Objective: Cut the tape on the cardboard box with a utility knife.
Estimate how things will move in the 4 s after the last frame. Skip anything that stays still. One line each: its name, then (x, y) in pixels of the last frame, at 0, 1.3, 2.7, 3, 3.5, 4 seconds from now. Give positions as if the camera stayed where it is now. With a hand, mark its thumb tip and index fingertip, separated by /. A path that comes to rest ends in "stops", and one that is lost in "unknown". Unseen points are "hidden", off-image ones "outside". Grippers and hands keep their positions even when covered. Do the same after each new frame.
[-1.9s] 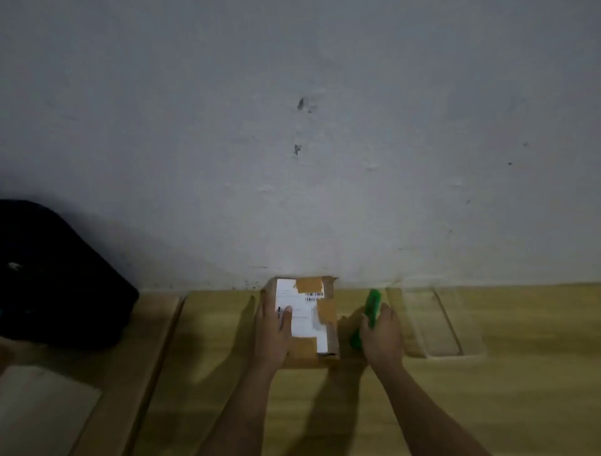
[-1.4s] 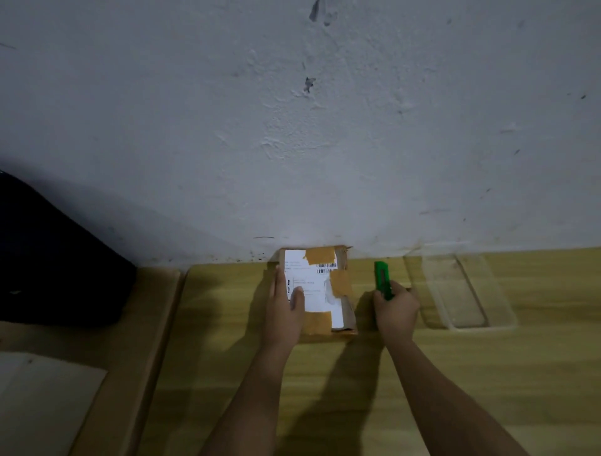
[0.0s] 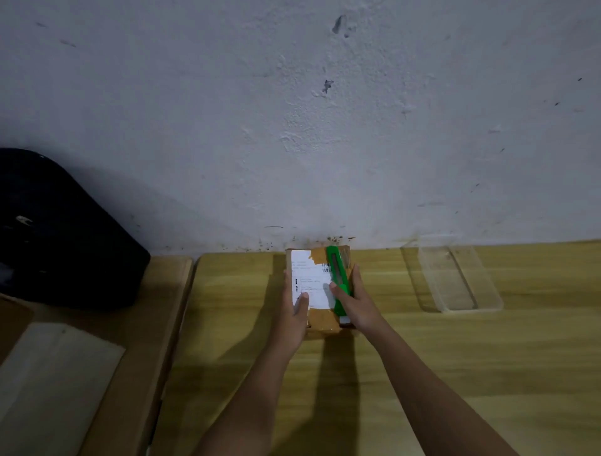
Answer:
small cardboard box with white label: (319, 289) (344, 366) (341, 356) stops
green utility knife: (338, 277) (409, 349) (396, 329) (396, 330) (386, 324) (389, 329)
left hand: (307, 292)/(289, 268) (310, 364)/(285, 338) (306, 357)/(280, 333) stops
right hand: (331, 280)/(357, 260) (420, 372)/(415, 335) (407, 337)/(400, 317) (409, 341)/(403, 319) (399, 334)/(393, 310) (402, 337)/(394, 314)

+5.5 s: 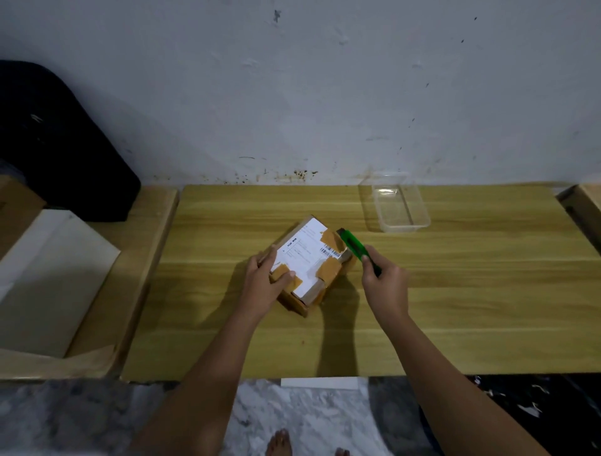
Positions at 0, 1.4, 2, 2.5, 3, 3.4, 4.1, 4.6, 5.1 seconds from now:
small cardboard box with white label: (308, 263) (320, 267) (321, 267) (321, 267) (326, 273) (327, 275) (309, 258) (313, 261) (314, 262)
green utility knife: (357, 248) (366, 260) (368, 265) (375, 282) (396, 270) (372, 254) (379, 245) (370, 253) (366, 258)
left hand: (294, 269)/(272, 244) (341, 303)/(293, 259) (341, 300)/(290, 259) (342, 299)/(290, 260) (333, 302)/(298, 272) (324, 260)/(308, 225) (294, 253)/(266, 237) (317, 280)/(278, 255) (321, 283)/(275, 257)
right hand: (366, 256)/(366, 243) (378, 267)/(374, 253) (381, 271)/(374, 261) (389, 289)/(382, 282) (410, 280)/(409, 265) (382, 262)/(379, 249) (390, 251)/(389, 239) (381, 257)/(376, 246) (379, 263)/(374, 260)

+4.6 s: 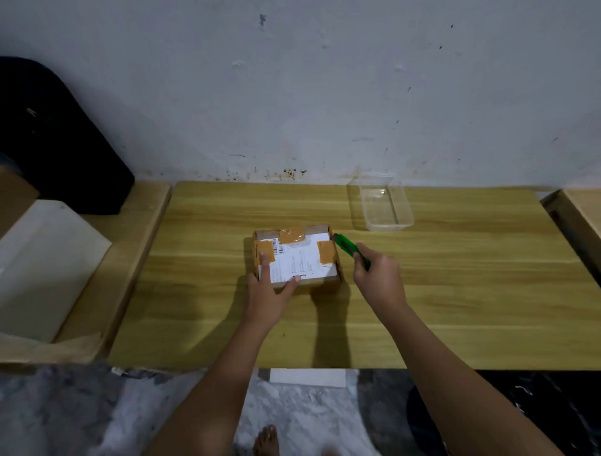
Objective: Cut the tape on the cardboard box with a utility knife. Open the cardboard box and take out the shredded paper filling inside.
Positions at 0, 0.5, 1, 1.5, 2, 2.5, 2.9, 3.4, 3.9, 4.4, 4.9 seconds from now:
small cardboard box with white label: (296, 256) (297, 256) (296, 257) (297, 260) (277, 252) (277, 230) (278, 227) (278, 227) (278, 227) (280, 263) (307, 282)
green utility knife: (350, 249) (348, 254) (354, 284) (370, 261) (364, 245) (333, 202) (326, 193) stops
left hand: (298, 274)/(263, 249) (302, 277)/(260, 251) (303, 278)/(260, 252) (303, 279)/(260, 274) (249, 253)/(228, 245) (255, 208)/(243, 195) (259, 205)/(248, 190) (260, 205)/(249, 189) (250, 235)/(242, 222) (236, 271)/(226, 264) (267, 274)/(259, 264)
right hand: (359, 252)/(356, 242) (357, 258)/(354, 256) (362, 286)/(359, 278) (377, 266)/(380, 251) (366, 254)/(372, 239) (336, 211)/(342, 203) (330, 206)/(338, 200) (331, 203)/(338, 200) (293, 191)/(291, 185) (322, 246)/(322, 239) (340, 299)/(341, 294)

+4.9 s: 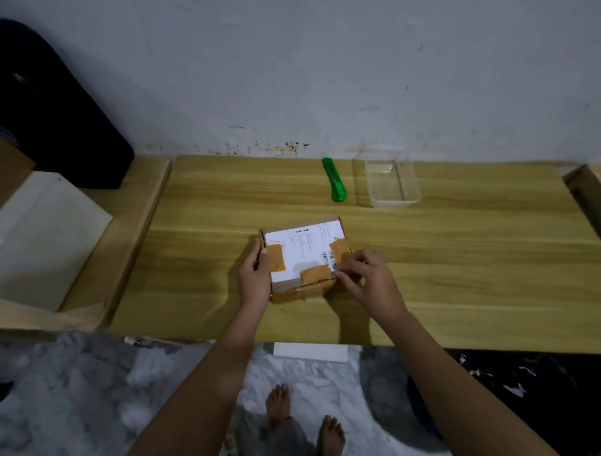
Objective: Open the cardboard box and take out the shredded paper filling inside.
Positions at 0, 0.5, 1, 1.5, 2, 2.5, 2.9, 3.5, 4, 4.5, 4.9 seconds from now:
bunch of white shredded paper: hidden hidden (308, 253) (308, 253) (308, 253) (308, 253) (313, 261) (311, 263) (312, 257) (311, 235) (380, 214)
left hand: (264, 249)/(256, 239) (265, 241)/(260, 231) (263, 246)/(261, 237) (264, 249)/(261, 236) (270, 244)/(267, 233) (295, 248)/(297, 228) (304, 285)/(308, 233) (306, 280)/(305, 245) (308, 275)/(306, 243) (304, 257)/(311, 217) (373, 235)/(388, 188)
right hand: (338, 276)/(340, 271) (319, 279)/(313, 272) (323, 209)/(320, 208) (332, 180)/(334, 155) (346, 217)/(351, 194) (331, 246)/(332, 222) (319, 282)/(312, 230) (309, 280)/(312, 240) (312, 274)/(313, 238) (307, 255)/(310, 214) (379, 240)/(377, 201)

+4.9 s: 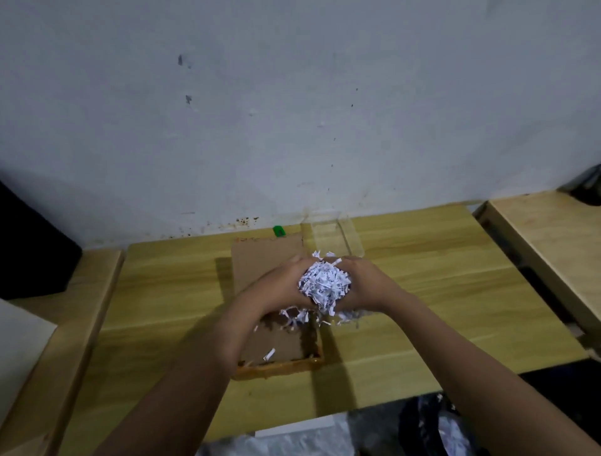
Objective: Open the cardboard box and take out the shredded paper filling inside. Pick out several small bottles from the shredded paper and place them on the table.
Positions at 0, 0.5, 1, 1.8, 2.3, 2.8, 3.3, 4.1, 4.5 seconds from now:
bunch of white shredded paper: (325, 284) (403, 309) (403, 302) (410, 302) stops
small clump of white paper scraps: (295, 319) (295, 319) (295, 319) (295, 319) (276, 327) (274, 328) (292, 341) (269, 316) (268, 316)
left hand: (322, 304)/(328, 258) (404, 323)/(402, 281) (405, 313)/(395, 272) (245, 296)/(246, 286) (236, 308)/(233, 295) (236, 308)/(235, 294) stops
right hand: (329, 308)/(321, 270) (408, 319)/(397, 287) (413, 315)/(403, 273) (291, 325)/(286, 306) (276, 321)/(269, 312) (280, 343)/(278, 350) (265, 321)/(263, 329) (261, 346)/(255, 354) (276, 332)/(275, 323)

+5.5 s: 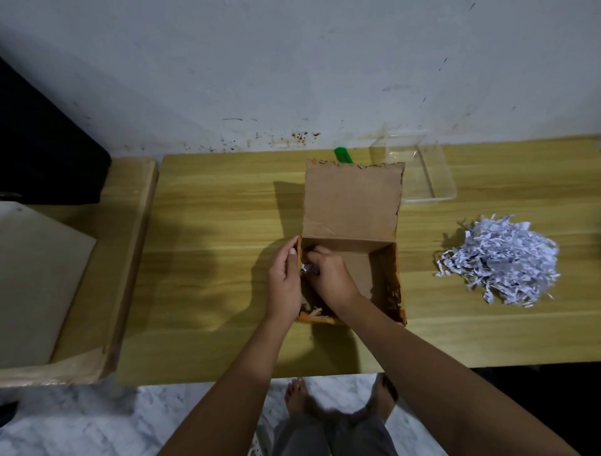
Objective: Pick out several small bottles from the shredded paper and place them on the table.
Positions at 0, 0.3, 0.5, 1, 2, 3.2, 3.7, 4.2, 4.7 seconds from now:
bunch of white shredded paper: (501, 260) (501, 260) (501, 260) (501, 260) (467, 247) (468, 256) stops
small clump of white paper scraps: (309, 269) (309, 275) (312, 275) (448, 228) hidden hidden hidden hidden hidden
small mint-green bottle: hidden hidden hidden hidden (518, 244) (528, 249) (575, 214) (517, 216) (515, 218)
left hand: (292, 250)/(297, 235) (291, 250)/(297, 236) (291, 251)/(296, 235) (357, 214)/(370, 204) (444, 237)/(426, 231) (480, 265)/(457, 241) (471, 267)/(452, 242) (465, 267)/(449, 245) (466, 266)/(450, 245)
right hand: (308, 270)/(298, 265) (310, 278)/(301, 277) (311, 278)/(302, 273) (440, 227)/(440, 226) (537, 243)/(530, 234) (531, 257)/(527, 239) (569, 224)/(575, 209) (513, 224)/(519, 210) (514, 232)/(522, 212)

